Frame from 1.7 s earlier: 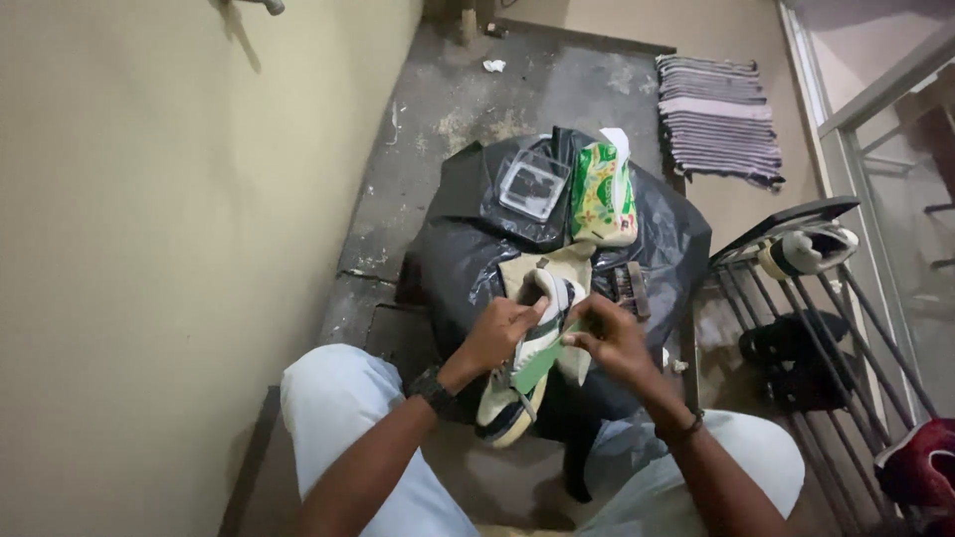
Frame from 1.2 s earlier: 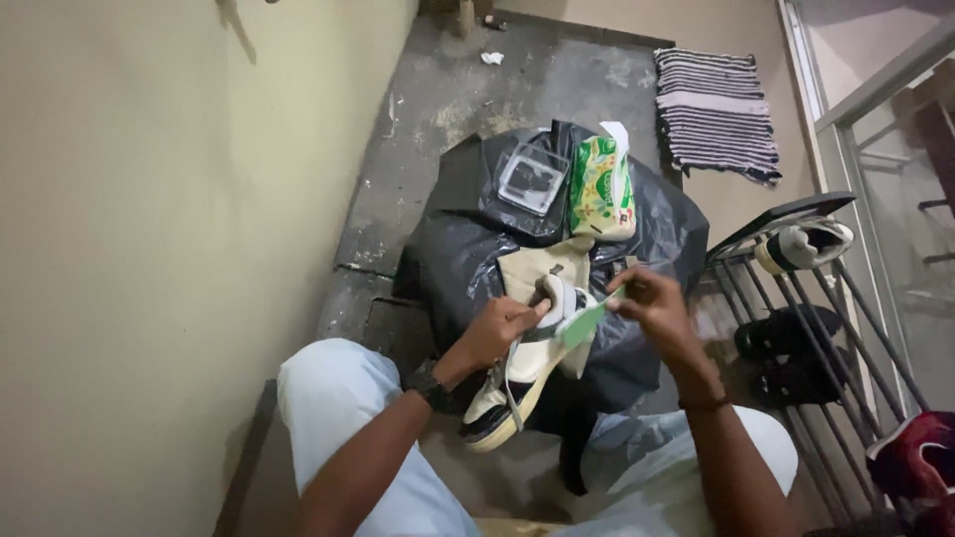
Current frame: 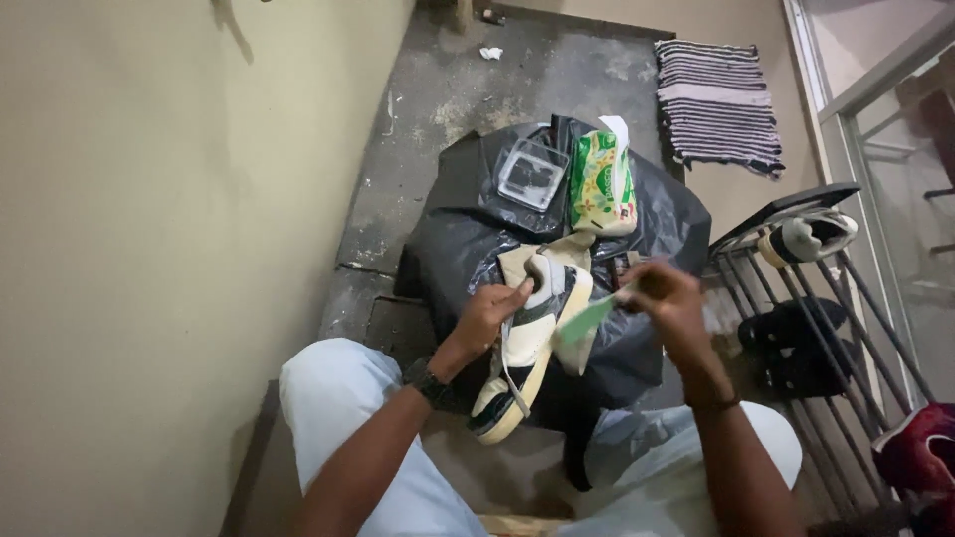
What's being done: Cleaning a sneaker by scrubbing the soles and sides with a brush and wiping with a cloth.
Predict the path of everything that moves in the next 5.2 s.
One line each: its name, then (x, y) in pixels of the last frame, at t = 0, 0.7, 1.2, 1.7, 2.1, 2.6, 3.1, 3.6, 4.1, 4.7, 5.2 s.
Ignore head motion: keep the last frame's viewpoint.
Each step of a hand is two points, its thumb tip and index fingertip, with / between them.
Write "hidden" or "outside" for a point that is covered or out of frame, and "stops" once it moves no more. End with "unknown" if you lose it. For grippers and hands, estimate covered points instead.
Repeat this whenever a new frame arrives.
white and black sneaker with cream sole: (528, 346) (521, 333) stops
green scrubbing brush: (592, 316) (576, 314) (586, 291) (570, 315) (573, 293) (562, 327) (555, 339) (558, 338) (571, 302) stops
left hand: (529, 281)/(513, 322) (507, 268)/(502, 305) (502, 267)/(507, 298) (493, 264)/(505, 290) (496, 267)/(511, 292) (501, 268)/(512, 294) (500, 269)/(514, 296) (498, 266)/(509, 295) (497, 262)/(510, 289) (512, 276)/(511, 294) (513, 281)/(515, 294)
right hand: (612, 298)/(621, 281) (591, 302)/(598, 294) (604, 290)/(608, 293) (590, 307)/(589, 314) (594, 300)/(592, 308) (581, 319)/(584, 327) (568, 328)/(572, 339) (573, 327)/(577, 336) (595, 301)/(596, 307) (589, 304)/(589, 311) (593, 308)/(592, 316)

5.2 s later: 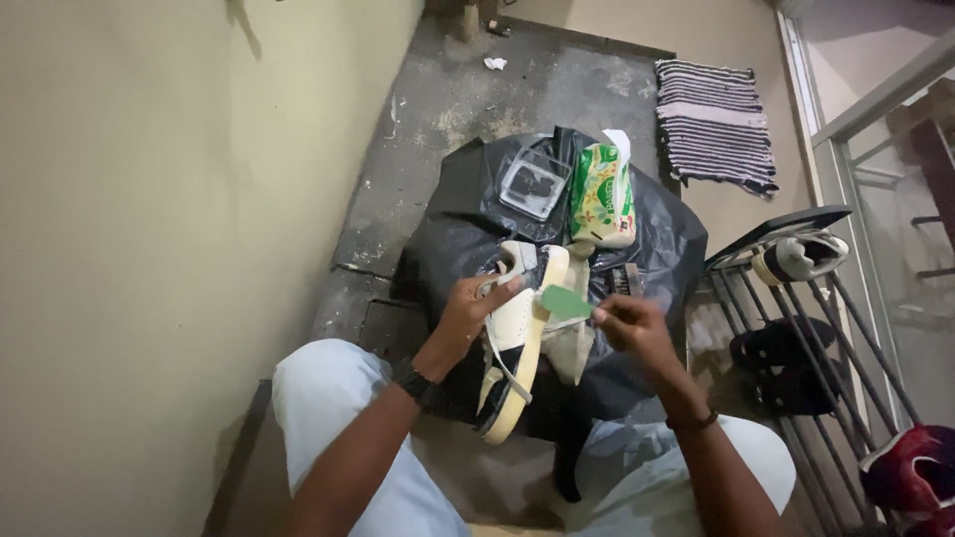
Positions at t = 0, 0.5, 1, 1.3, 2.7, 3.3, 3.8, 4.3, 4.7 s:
white and black sneaker with cream sole: (516, 337) (517, 332) (516, 315) (509, 290) (517, 289) (523, 291) (521, 289) (540, 287) (540, 282)
green scrubbing brush: (573, 304) (561, 342) (557, 361) (556, 390) (568, 288) (567, 289) (575, 291) (570, 304) (570, 307)
left hand: (516, 287)/(517, 301) (511, 276)/(511, 304) (500, 269)/(503, 301) (479, 250)/(487, 283) (517, 285)/(508, 275) (508, 319)/(493, 289) (505, 325)/(495, 317) (527, 316)/(507, 320) (525, 295)/(501, 308)
right hand: (594, 318)/(592, 326) (582, 338)/(585, 347) (580, 357)/(586, 363) (580, 366)/(582, 373) (593, 310)/(591, 305) (586, 319)/(582, 291) (588, 307)/(593, 296) (585, 315)/(586, 307) (588, 313)/(594, 310)

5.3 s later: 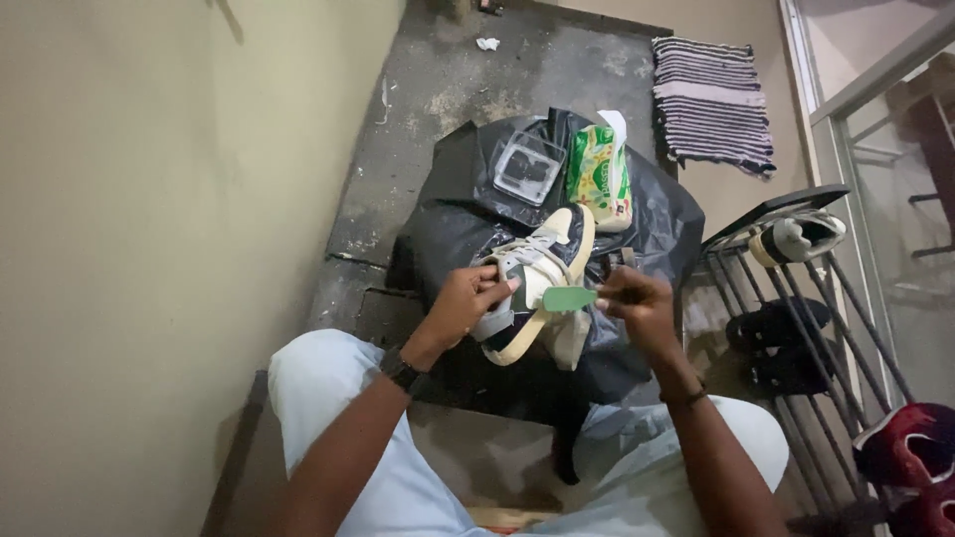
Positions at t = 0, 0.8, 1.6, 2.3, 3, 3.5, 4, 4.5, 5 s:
white and black sneaker with cream sole: (534, 277) (495, 234) (525, 243) (516, 259) (515, 221) (493, 221) (490, 237) (479, 237) (477, 236)
green scrubbing brush: (575, 300) (619, 249) (611, 260) (591, 285) stops
beige cloth: (567, 328) (567, 328) (567, 328) (567, 328) (567, 328) (567, 328) (567, 328) (532, 302) (550, 314)
left hand: (515, 284)/(512, 294) (478, 260)/(466, 281) (512, 279)/(500, 289) (520, 294)/(509, 302) (505, 268)/(504, 256) (506, 251)/(488, 228) (492, 249)/(481, 241) (494, 250)/(479, 242) (495, 268)/(482, 253)
right hand: (588, 299)/(602, 298) (627, 268)/(640, 266) (567, 263)/(568, 252) (537, 200)/(514, 176) (550, 291)/(548, 288) (506, 384)/(488, 372) (543, 304)/(574, 301) (563, 291)/(569, 285) (566, 293)/(566, 280)

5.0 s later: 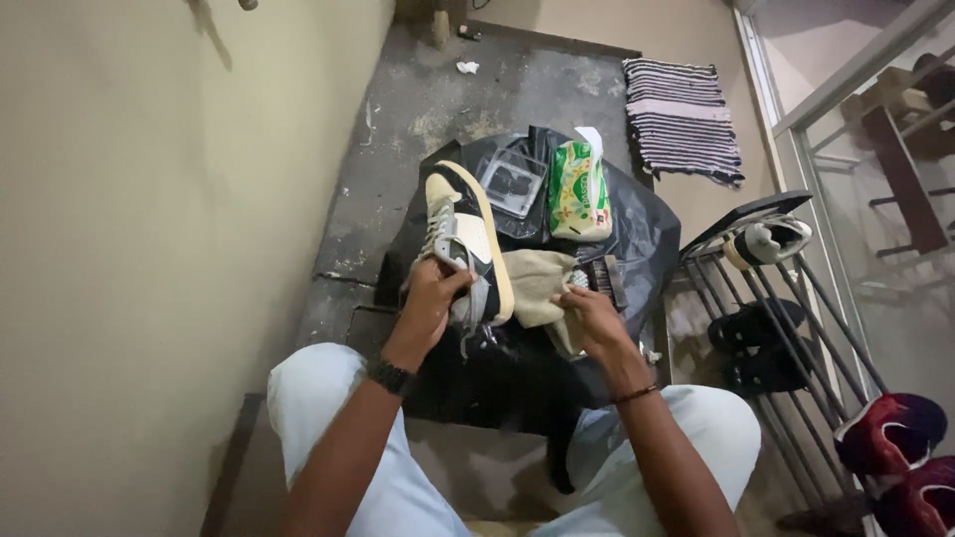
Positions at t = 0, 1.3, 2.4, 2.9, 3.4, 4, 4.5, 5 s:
white and black sneaker with cream sole: (466, 243) (527, 276) (521, 274) (541, 318) (503, 258) (476, 230) (505, 233) (540, 278)
beige cloth: (540, 291) (617, 191) (625, 218) (593, 215) (573, 220) (530, 273) (562, 246) (654, 165)
left hand: (484, 272)/(472, 259) (541, 322)/(519, 327) (530, 336)/(517, 328) (550, 353)/(530, 352) (502, 263)/(498, 292) (448, 231)/(462, 231) (506, 270)/(511, 257) (551, 321)/(543, 313)
right hand: (552, 298)/(552, 285) (560, 261)/(594, 222) (570, 291)/(560, 250) (570, 268)/(557, 242) (541, 322)/(530, 285) (500, 363)/(482, 335) (545, 315)/(540, 276) (605, 263)/(598, 221)

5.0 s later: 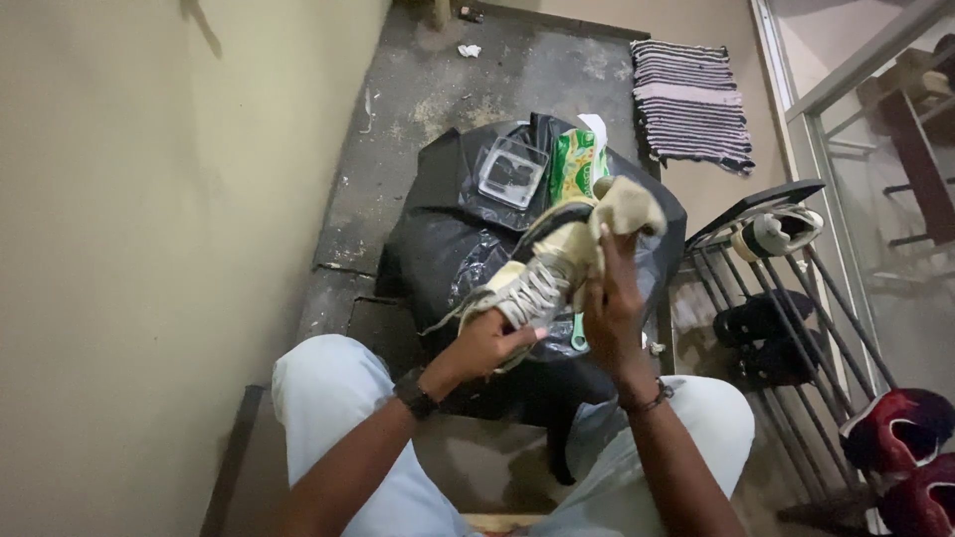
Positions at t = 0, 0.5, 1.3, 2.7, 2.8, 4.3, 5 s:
white and black sneaker with cream sole: (537, 280) (509, 292) (480, 291) (508, 316) (503, 308) (506, 317) (532, 360)
beige cloth: (624, 216) (587, 238) (540, 296) (541, 288) (539, 291) (549, 285) (601, 312)
left hand: (548, 326)/(541, 317) (533, 328)/(519, 332) (480, 335)/(474, 334) (501, 330)/(491, 335) (500, 320)/(490, 326) (527, 255)/(520, 283) (578, 323)/(549, 331)
right hand: (605, 265)/(597, 222) (553, 296)/(551, 268) (561, 304)/(541, 281) (549, 300)/(541, 271) (547, 301)/(542, 273) (537, 317)/(536, 280) (587, 290)/(573, 277)

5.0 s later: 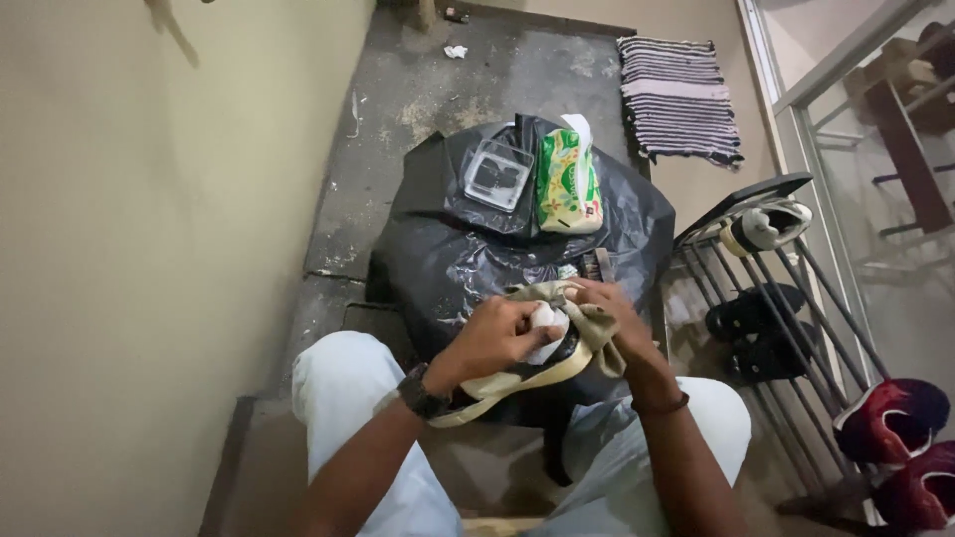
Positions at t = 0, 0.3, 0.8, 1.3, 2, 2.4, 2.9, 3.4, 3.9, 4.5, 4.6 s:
white and black sneaker with cream sole: (515, 365) (538, 357) (523, 358) (528, 343) (476, 297) (469, 299) (470, 301) (470, 294) (446, 278) (447, 283) (444, 286)
green scrubbing brush: (569, 273) (569, 273) (569, 273) (569, 273) (569, 273) (568, 292) (567, 293) (561, 267) (552, 259) (494, 174) (488, 173)
beige cloth: (582, 316) (591, 356) (576, 317) (582, 288) (531, 298) (534, 311) stops
left hand: (560, 327)/(531, 335) (542, 317)/(536, 329) (538, 317)/(517, 342) (523, 330)/(508, 332) (472, 352)/(470, 352) (497, 345)/(492, 320) (506, 302)/(478, 281) (491, 291)/(478, 268) (435, 265)/(427, 249) (453, 290)/(451, 275) (459, 285)/(454, 264)
right hand: (571, 292)/(558, 279) (545, 288)/(537, 283) (568, 303)/(553, 285) (618, 280)/(609, 261) (545, 316)/(538, 283) (555, 314)/(577, 320) (576, 320)/(585, 326) (573, 286)/(578, 283) (574, 280)/(586, 264) (520, 161)/(518, 183) (516, 198)/(516, 173)

